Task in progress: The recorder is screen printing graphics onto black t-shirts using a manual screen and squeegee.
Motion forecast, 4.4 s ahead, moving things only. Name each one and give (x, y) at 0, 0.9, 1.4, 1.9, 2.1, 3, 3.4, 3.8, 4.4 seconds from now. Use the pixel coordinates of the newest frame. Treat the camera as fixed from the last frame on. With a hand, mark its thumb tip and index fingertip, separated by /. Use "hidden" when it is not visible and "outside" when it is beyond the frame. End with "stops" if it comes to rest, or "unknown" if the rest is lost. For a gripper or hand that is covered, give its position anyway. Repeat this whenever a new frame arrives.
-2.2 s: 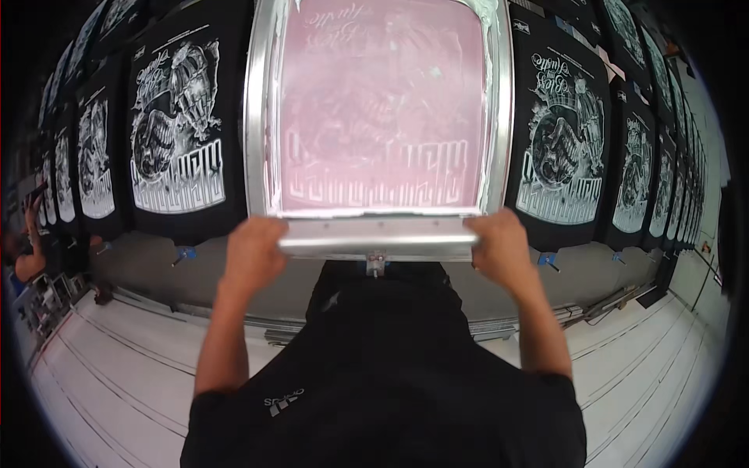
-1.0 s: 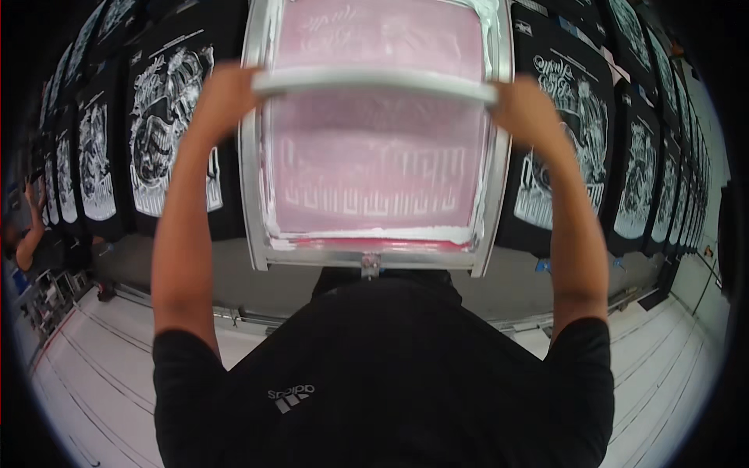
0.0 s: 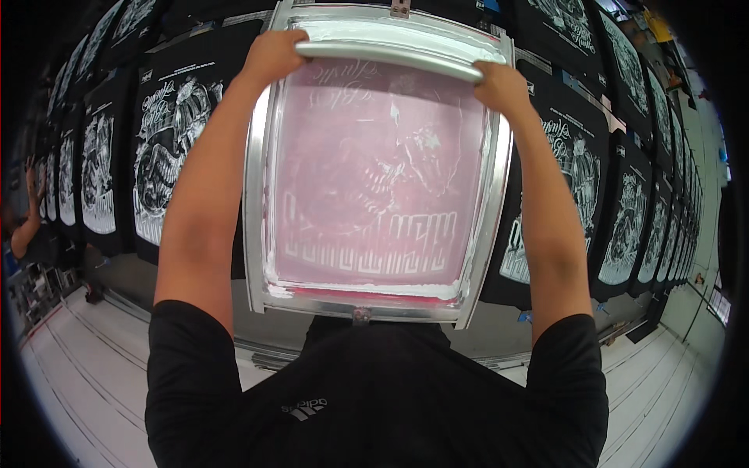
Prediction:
aluminum printing screen with pink mesh: (379, 166) (379, 160) (381, 159) (369, 160) (377, 181) (542, 208) (542, 197) (538, 200) (538, 203)
metal-handled squeegee: (390, 56) (357, 20) (365, 284) (356, 300) (364, 282) (530, 286) (534, 266) (527, 265) (553, 287)
left hand: (309, 57)/(306, 42) (366, 332)/(361, 337) (369, 320)/(362, 327) (359, 320)/(346, 326) (257, 302)/(260, 301) (441, 276)/(431, 262) (447, 259)/(436, 245) (446, 263)/(433, 250) (513, 289)/(515, 282)
right hand: (480, 83)/(473, 66) (431, 31)/(415, 15) (414, 296)/(402, 282) (433, 312)/(433, 291) (463, 303)/(465, 284) (584, 304)/(587, 292) (585, 280)/(587, 269) (580, 283)/(582, 273) (587, 289)/(586, 279)

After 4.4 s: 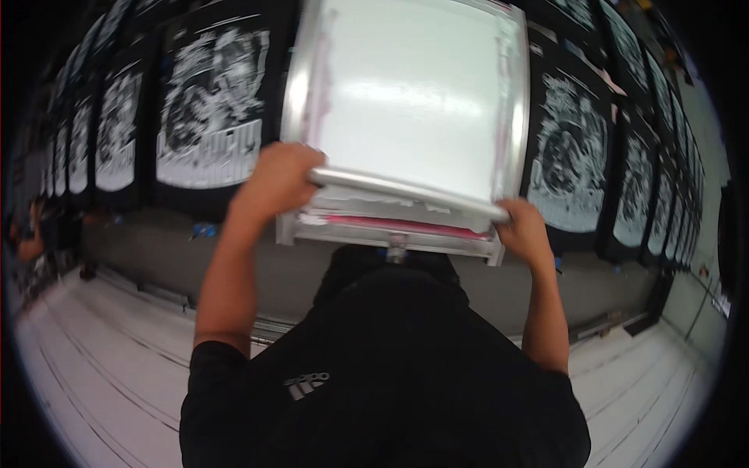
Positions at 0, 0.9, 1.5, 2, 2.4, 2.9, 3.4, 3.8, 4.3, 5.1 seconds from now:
metal-handled squeegee: (407, 197) (414, 163) (404, 238) (422, 42) (424, 62) (403, 242) (423, 29) (417, 122) (403, 246) outside
left hand: (315, 182)/(313, 171) (317, 166)/(322, 146) (316, 241)/(326, 225) (344, 35)/(347, 22) (339, 54)/(330, 40) (316, 250)/(324, 235) (348, 24)/(348, 9) (319, 117)/(316, 99) (315, 251)/(328, 235) outside
right hand: (501, 222)/(498, 206) (506, 189)/(501, 171) (484, 257)/(480, 240) (502, 70)/(499, 61) (517, 97)/(511, 82) (484, 263)/(480, 242) (501, 60)/(493, 44) (517, 158)/(507, 135) (481, 266)/(476, 246) (508, 16)/(495, 4)

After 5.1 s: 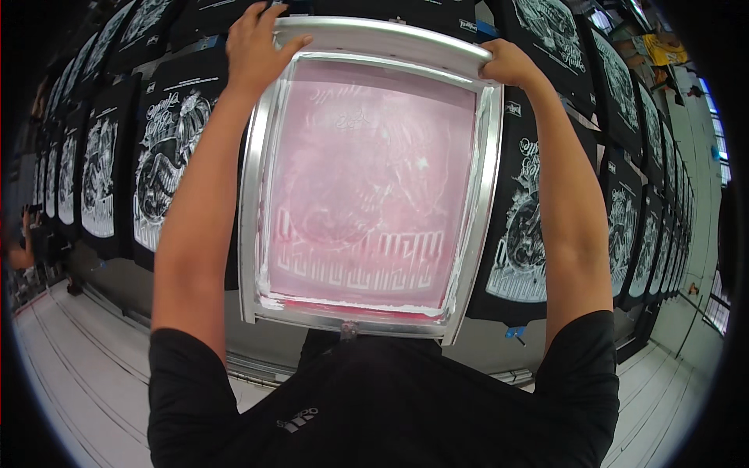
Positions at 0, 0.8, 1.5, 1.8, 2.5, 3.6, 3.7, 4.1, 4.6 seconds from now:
aluminum printing screen with pink mesh: (372, 178) (385, 179) (376, 171) (384, 188) (500, 207) (536, 220) (536, 215) (535, 223) (535, 223)
metal-handled squeegee: (384, 42) (377, 89) (351, 325) (364, 289) (487, 299) (530, 283) (530, 281) (535, 325) (577, 176)
left hand: (303, 34)/(289, 13) (361, 339)/(355, 348) (359, 330)/(346, 338) (269, 308)/(267, 311) (370, 281)/(363, 270) (447, 276)/(434, 265) (447, 274)/(436, 263) (486, 329)/(489, 322) (534, 159)/(535, 147)
right hand: (487, 72)/(476, 55) (441, 106)/(424, 88) (404, 335)/(400, 321) (455, 318)/(461, 302) (552, 324)/(557, 309) (578, 301)/(580, 290) (577, 300)/(579, 289) (572, 325)/(572, 319) (607, 199)/(606, 191)

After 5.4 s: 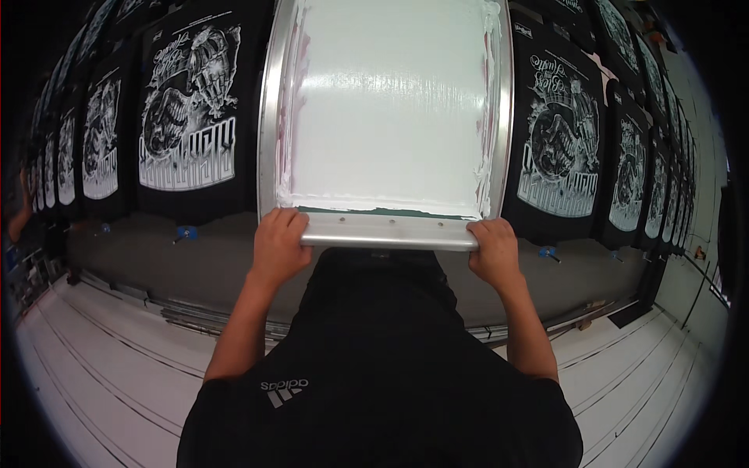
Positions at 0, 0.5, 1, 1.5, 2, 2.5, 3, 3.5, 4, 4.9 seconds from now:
metal-handled squeegee: (390, 230) (394, 126) outside (386, 223) (394, 64) (389, 50) (383, 234) (398, 21) outside (388, 170)
left hand: (304, 239)/(306, 221) (298, 134)/(308, 115) outside (297, 237)/(301, 220) (303, 70)/(310, 51) (291, 51)/(288, 40) (294, 252)/(300, 236) (318, 17)/(320, 6) (331, 49)/(323, 47) (390, 249)/(383, 258)
right hand: (478, 247)/(472, 228) (485, 152)/(477, 131) (489, 10)/outside (479, 238)/(469, 217) (484, 95)/(475, 77) (494, 81)/(486, 64) (471, 251)/(466, 229) (485, 50)/(476, 33) outside (442, 181)/(426, 167)

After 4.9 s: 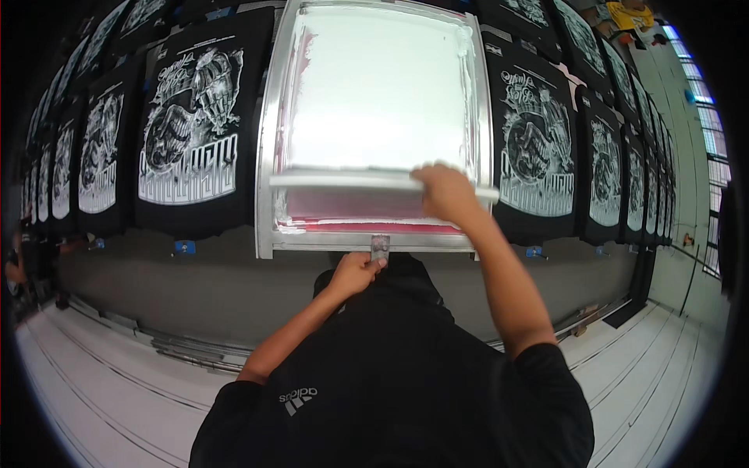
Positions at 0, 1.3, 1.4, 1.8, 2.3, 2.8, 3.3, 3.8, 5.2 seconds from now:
aluminum printing screen with pink mesh: (380, 117) (420, 128) (455, 135) (517, 150) (513, 138) (521, 151) stops
metal-handled squeegee: (382, 183) (431, 216) (468, 222) (531, 222) (527, 203) (526, 222) (556, 160) (530, 111) (534, 79)
left hand: (385, 260)/(378, 269) (294, 204)/(294, 198) (340, 207)/(337, 200) (455, 202)/(443, 198) (451, 184)/(442, 179) (482, 200)/(467, 189) (519, 147)/(516, 138) (487, 107)/(492, 91) (498, 64)/(496, 52)
right hand: (431, 190)/(415, 178) (515, 225)/(515, 213) (541, 233)/(542, 219) (580, 234)/(580, 223) (575, 215)/(575, 206) (573, 232)/(573, 221) (589, 182)/(585, 173) (564, 131)/(562, 123) (570, 101)/(565, 92)

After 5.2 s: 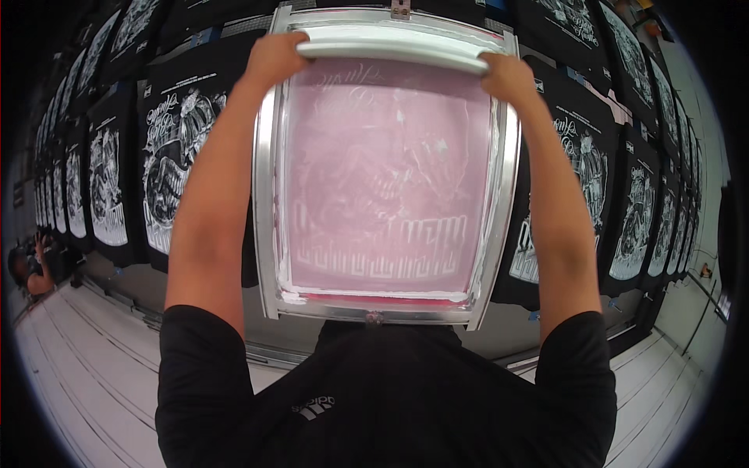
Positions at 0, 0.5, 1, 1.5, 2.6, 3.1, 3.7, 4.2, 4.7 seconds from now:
metal-handled squeegee: (393, 53) (376, 301) (379, 254) (404, 39) (388, 124) (373, 18) (364, 24) (379, 295) (372, 301)
left hand: (310, 57)/(308, 39) (289, 307)/(291, 292) (289, 260)/(296, 248) (323, 47)/(310, 32) (297, 128)/(298, 109) (292, 13)/outside (377, 334)/(368, 342) (384, 321)/(381, 324) (374, 320)/(367, 324)
right hand: (487, 74)/(480, 59) (473, 310)/(465, 295) (472, 273)/(464, 253) (498, 63)/(489, 46) (487, 154)/(478, 129) (483, 35)/(473, 18) (439, 31)/(422, 16) (428, 306)/(414, 293) (449, 315)/(445, 293)

